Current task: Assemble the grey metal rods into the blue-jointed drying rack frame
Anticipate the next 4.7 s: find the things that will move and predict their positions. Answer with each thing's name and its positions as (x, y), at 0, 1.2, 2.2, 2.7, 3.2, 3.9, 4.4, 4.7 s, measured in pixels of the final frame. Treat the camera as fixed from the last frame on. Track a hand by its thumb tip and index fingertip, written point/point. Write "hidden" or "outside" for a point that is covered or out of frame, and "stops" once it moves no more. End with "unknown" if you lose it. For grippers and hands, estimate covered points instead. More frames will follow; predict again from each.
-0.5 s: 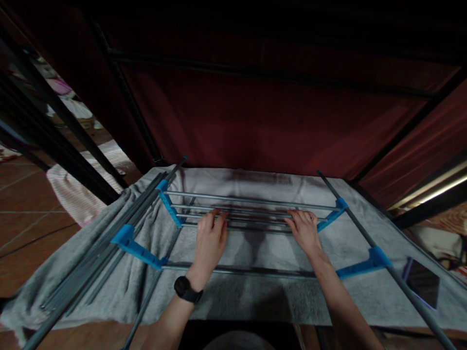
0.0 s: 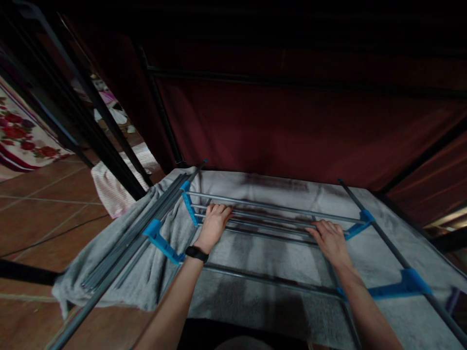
grey metal drying rack frame with blue joints: (266, 234) (266, 239) (256, 235) stops
left hand: (232, 215)/(234, 212) (200, 218)/(198, 216) (199, 223)/(200, 218) unknown
right hand: (309, 229)/(311, 228) (240, 235)/(231, 227) (196, 221)/(198, 222) (199, 221)/(199, 222) (199, 221)/(198, 223) (199, 220)/(198, 222) (198, 220)/(200, 220) (200, 220)/(203, 221)

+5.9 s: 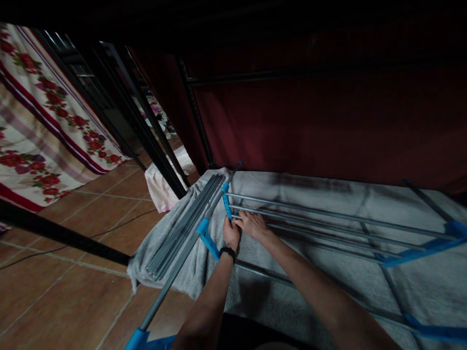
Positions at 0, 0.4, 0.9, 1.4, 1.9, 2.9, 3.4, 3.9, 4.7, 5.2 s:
grey metal drying rack frame with blue joints: (293, 241) (292, 240) (292, 240) (298, 237) (297, 237) (295, 236) (296, 237) (300, 222) stops
left hand: (234, 220)/(235, 217) (234, 219)/(235, 216) (234, 219)/(235, 217) (234, 217)/(234, 217) (235, 216)/(233, 218) (234, 216)/(233, 218) (233, 217)/(234, 216) (236, 207)/(237, 206) (242, 207)/(241, 202) unknown
right hand: (237, 221)/(240, 218) (249, 222)/(250, 222) (249, 221)/(250, 221) (277, 228)/(275, 223) (283, 229)/(281, 227) (367, 261)/(372, 248) (386, 260)/(388, 252) (389, 238)/(385, 232) (374, 230)/(376, 228) (372, 235)/(373, 230)

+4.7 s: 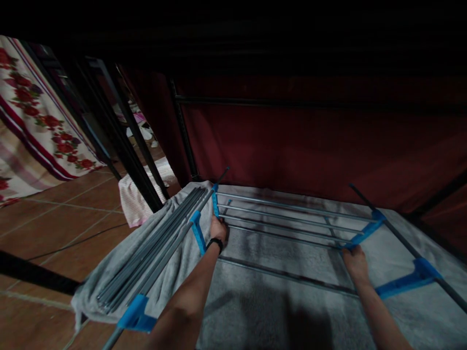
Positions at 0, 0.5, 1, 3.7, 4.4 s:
right hand: (344, 248)/(346, 246) (342, 253)/(343, 249) (339, 264)/(347, 256) (363, 233)/(360, 227) (365, 233)/(375, 222)

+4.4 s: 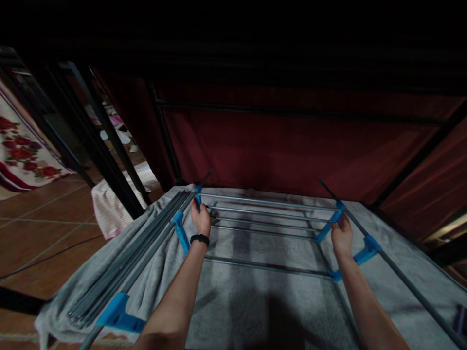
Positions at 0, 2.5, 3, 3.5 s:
right hand: (332, 222)/(340, 213) (323, 230)/(321, 225) unknown

